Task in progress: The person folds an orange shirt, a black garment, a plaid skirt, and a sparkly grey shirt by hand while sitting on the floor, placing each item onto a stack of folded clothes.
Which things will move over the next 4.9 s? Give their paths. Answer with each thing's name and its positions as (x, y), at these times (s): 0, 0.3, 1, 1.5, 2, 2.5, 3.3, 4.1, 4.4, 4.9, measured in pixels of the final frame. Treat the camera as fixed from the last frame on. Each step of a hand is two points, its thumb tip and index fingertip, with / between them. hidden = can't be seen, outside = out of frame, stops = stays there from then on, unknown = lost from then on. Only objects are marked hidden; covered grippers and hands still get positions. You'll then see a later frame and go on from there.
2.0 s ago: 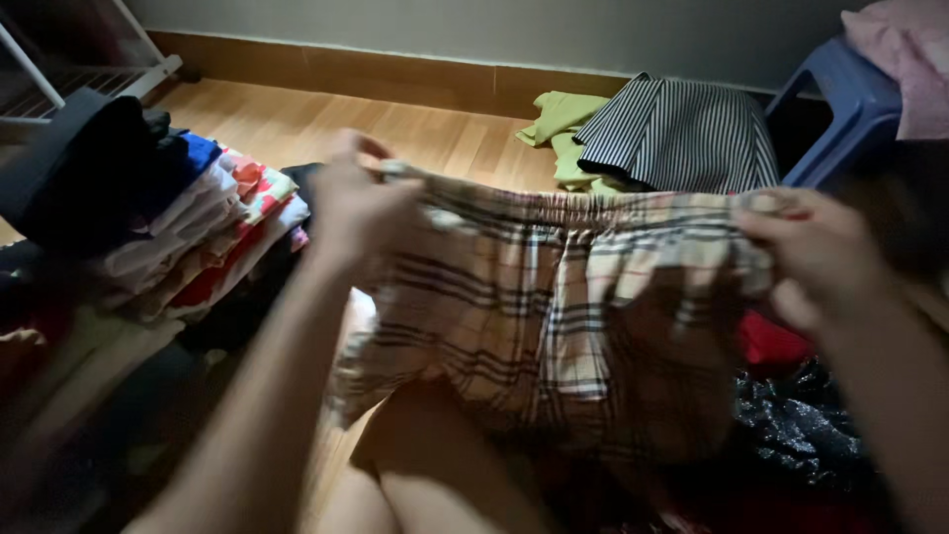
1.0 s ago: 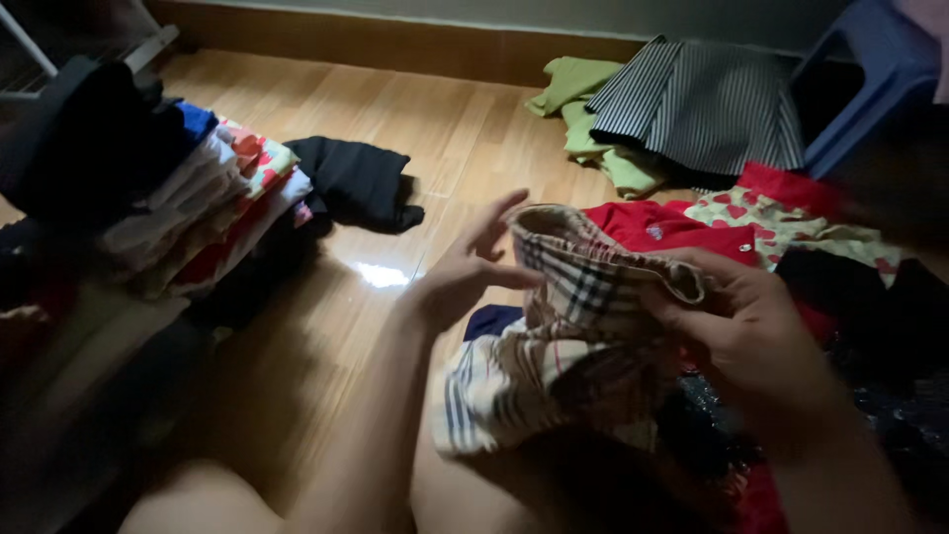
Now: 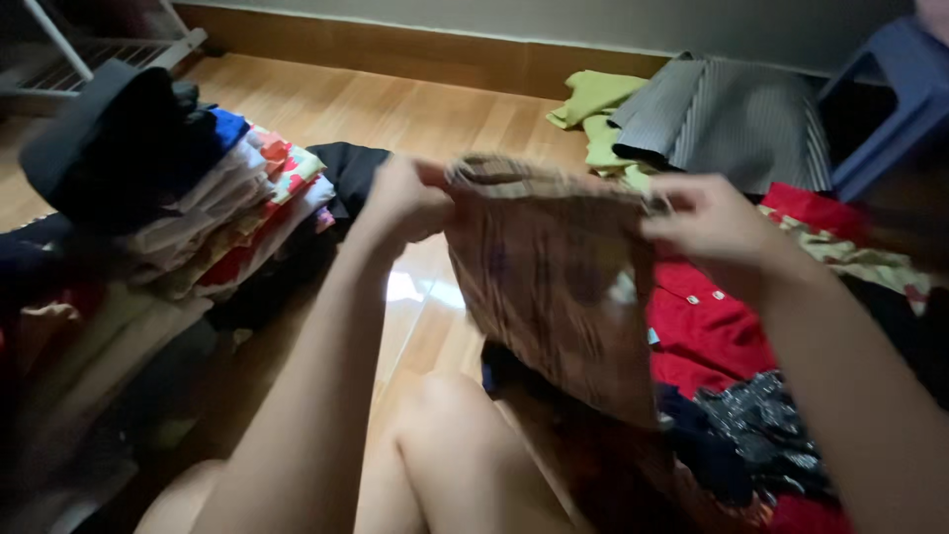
beige plaid skirt: (552, 282) (396, 119) (392, 324) (442, 325) (414, 328) (403, 326) (422, 316) (432, 324) stops
left hand: (442, 215)/(461, 211) (311, 110)/(303, 101) (326, 334)/(331, 317) (392, 335)/(374, 319) (362, 354)/(311, 339) (313, 320)/(320, 304) (361, 330)/(370, 326) (370, 336)/(366, 337) (374, 346)/(355, 363) (389, 354)/(366, 355)
right hand: (640, 234)/(611, 217) (534, 160)/(479, 117) (455, 315)/(442, 294) (494, 310)/(513, 289) (381, 313)/(407, 318) (409, 315)/(414, 331) (358, 327)/(370, 333) (496, 325)/(504, 329) (500, 339)/(536, 341) (491, 309)/(487, 287)

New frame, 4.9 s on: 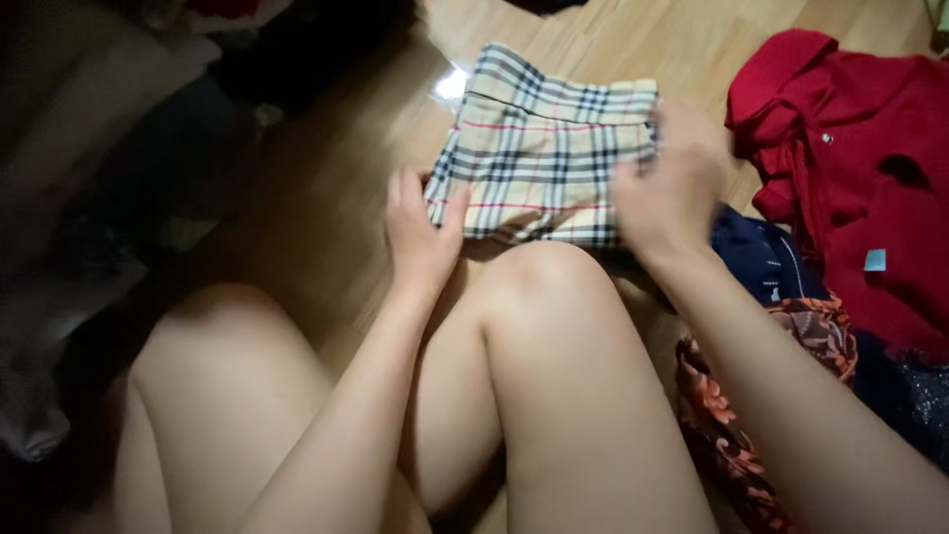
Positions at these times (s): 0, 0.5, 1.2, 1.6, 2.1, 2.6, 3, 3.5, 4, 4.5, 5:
beige plaid skirt: (546, 154) (557, 158) (552, 160) (561, 152) (557, 152) (557, 155) (553, 160) (554, 154) (552, 158) (548, 154) (242, 11)
left hand: (467, 190)/(434, 183) (462, 214)/(476, 167) (461, 223)/(477, 167) (463, 224)/(475, 172) (458, 224)/(473, 170) (460, 225)/(474, 170) (460, 223)/(471, 168) (463, 222)/(473, 165) (455, 220)/(458, 161) (514, 131)/(469, 146) (121, 50)/(115, 30)
right hand: (631, 156)/(638, 120) (492, 185)/(473, 137) (544, 178)/(527, 127) (537, 234)/(513, 214) (538, 215)/(545, 192) (570, 229)/(593, 214) (611, 168)/(626, 120) (533, 170)/(532, 123) (635, 167)/(691, 144) (588, 172)/(609, 165) (347, 43)/outside

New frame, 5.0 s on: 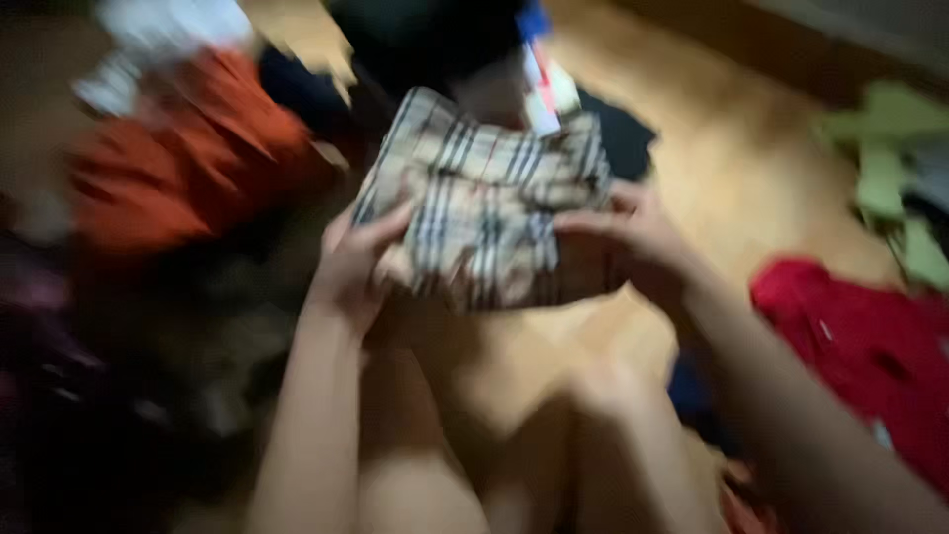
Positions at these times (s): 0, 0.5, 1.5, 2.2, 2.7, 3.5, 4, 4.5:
beige plaid skirt: (486, 208) (146, 122) hidden hidden hidden hidden hidden hidden
sparkly grey BLING shirt: hidden hidden outside outside (801, 465) outside outside outside
left hand: (420, 213)/(409, 201) (72, 203)/(53, 217) (837, 528)/(829, 511) (915, 393)/(861, 379) (696, 309)/(707, 252) outside (924, 421)/outside outside
right hand: (539, 232)/(551, 212) (258, 95)/(266, 46) outside (835, 519)/(926, 421) outside outside outside outside

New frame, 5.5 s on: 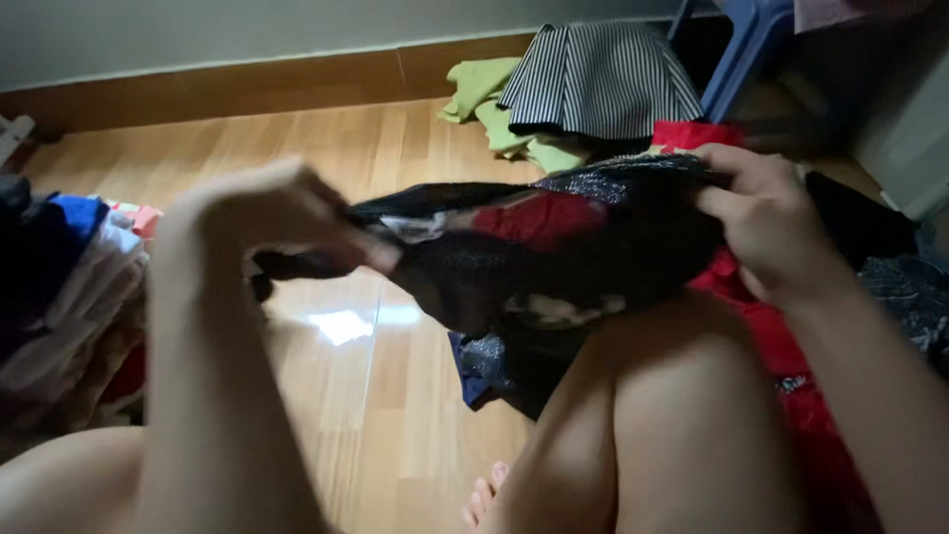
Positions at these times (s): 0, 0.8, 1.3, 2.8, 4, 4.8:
sparkly grey BLING shirt: (534, 267) (376, 256) (410, 308) (487, 312) (483, 336) (473, 339)
left hand: (388, 259)/(349, 250) (109, 228)/(145, 200) (83, 263)/(150, 240) (360, 346)/(361, 353) (358, 373)/(351, 399) (355, 352)/(355, 381)
right hand: (686, 198)/(653, 172) (557, 120)/(538, 101) (628, 274)/(622, 277) (547, 357)/(555, 361) (576, 316)/(559, 305) (569, 319)/(553, 318)

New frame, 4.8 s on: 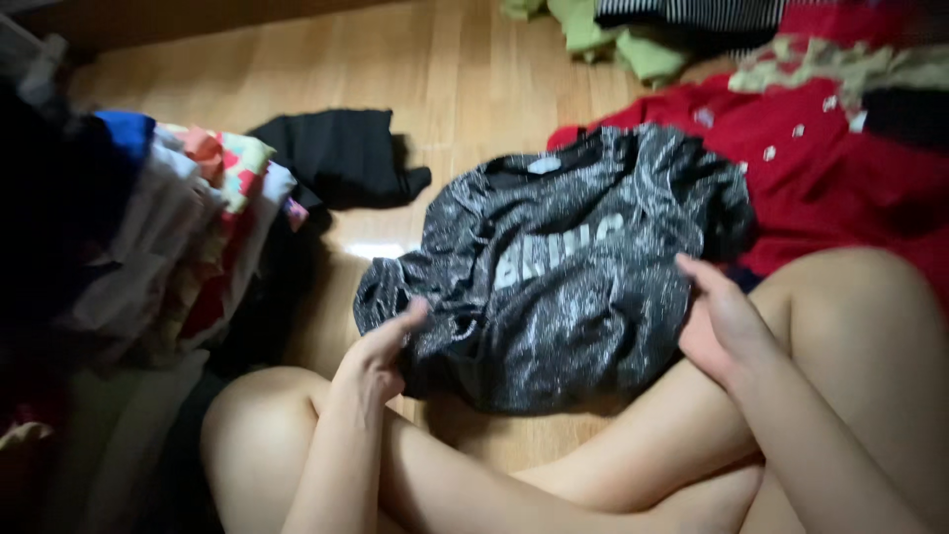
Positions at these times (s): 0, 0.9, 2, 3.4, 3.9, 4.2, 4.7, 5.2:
sparkly grey BLING shirt: (556, 274) (527, 219) (555, 247) (595, 321) (602, 320) (602, 324) (598, 337) (583, 356)
left hand: (428, 287)/(425, 316) (120, 152)/(143, 157) (202, 263)/(184, 222) (580, 289)/(562, 285) (588, 295)/(576, 286) (597, 296)/(590, 288) (567, 294)/(568, 275) (536, 296)/(570, 262)
right hand: (674, 254)/(650, 252) outside outside (601, 290)/(625, 273) (613, 294)/(621, 284) (611, 294)/(608, 283) (583, 324)/(586, 291) (620, 281)/(618, 258)

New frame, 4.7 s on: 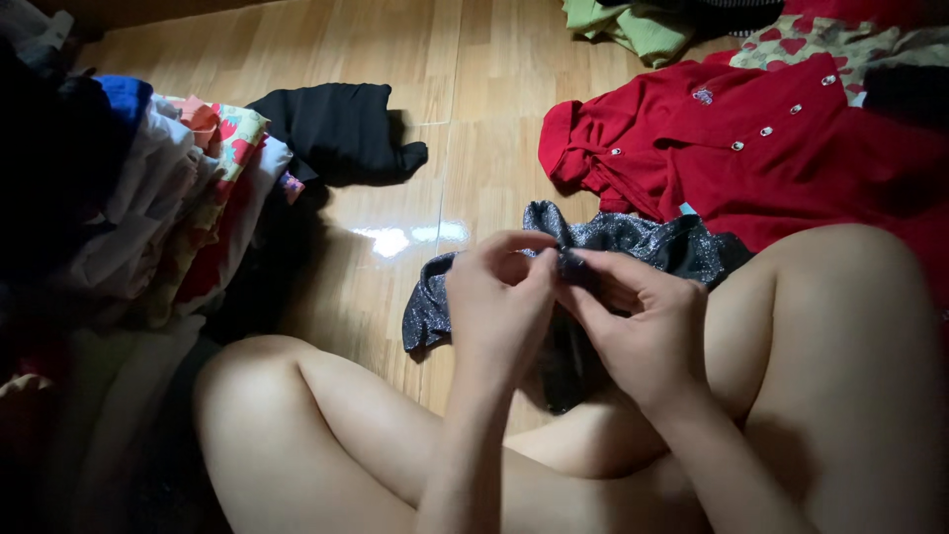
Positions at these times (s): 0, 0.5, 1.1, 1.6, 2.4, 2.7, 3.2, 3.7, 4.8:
sparkly grey BLING shirt: (571, 297) (557, 315) (635, 261) (645, 221) (448, 153) (490, 272) (491, 265) (498, 272) (450, 262)
left hand: (542, 255)/(545, 238) (517, 262)/(550, 229) (470, 260)/(465, 231) (420, 205)/(427, 204) (211, 239)/(232, 243) (315, 353)/(313, 346) (344, 274)/(332, 277) (392, 266)/(357, 290) (531, 250)/(544, 243)
right hand: (557, 284)/(560, 252) (588, 238)/(587, 216) (777, 88)/(777, 58) (840, 2)/outside (639, 130)/(605, 102) (655, 290)/(634, 274) (582, 187)/(576, 185) (564, 187)/(565, 189) (575, 281)/(584, 255)

